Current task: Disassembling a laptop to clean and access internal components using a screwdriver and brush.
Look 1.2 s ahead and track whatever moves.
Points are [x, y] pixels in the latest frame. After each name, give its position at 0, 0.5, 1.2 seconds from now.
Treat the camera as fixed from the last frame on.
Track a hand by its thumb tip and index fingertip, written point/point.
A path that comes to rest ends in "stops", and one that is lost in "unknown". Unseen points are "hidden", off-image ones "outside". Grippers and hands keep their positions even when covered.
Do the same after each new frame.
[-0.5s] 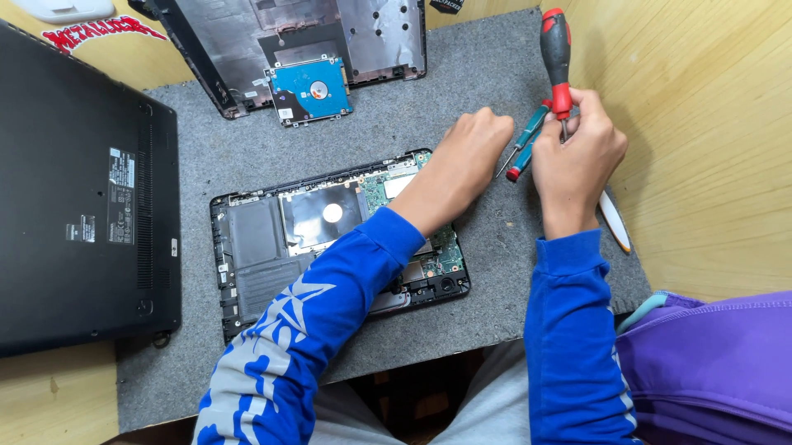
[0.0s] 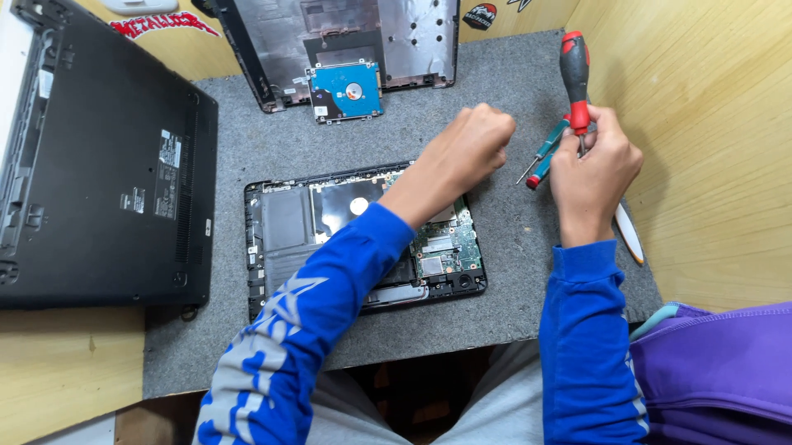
red and gray screwdriver: [577, 89] [536, 97] [523, 108]
left hand: [486, 146]/[494, 144] [213, 166]/[230, 161] [377, 147]/[390, 155]
right hand: [572, 134]/[579, 111] [540, 139]/[543, 125] [532, 142]/[531, 131]

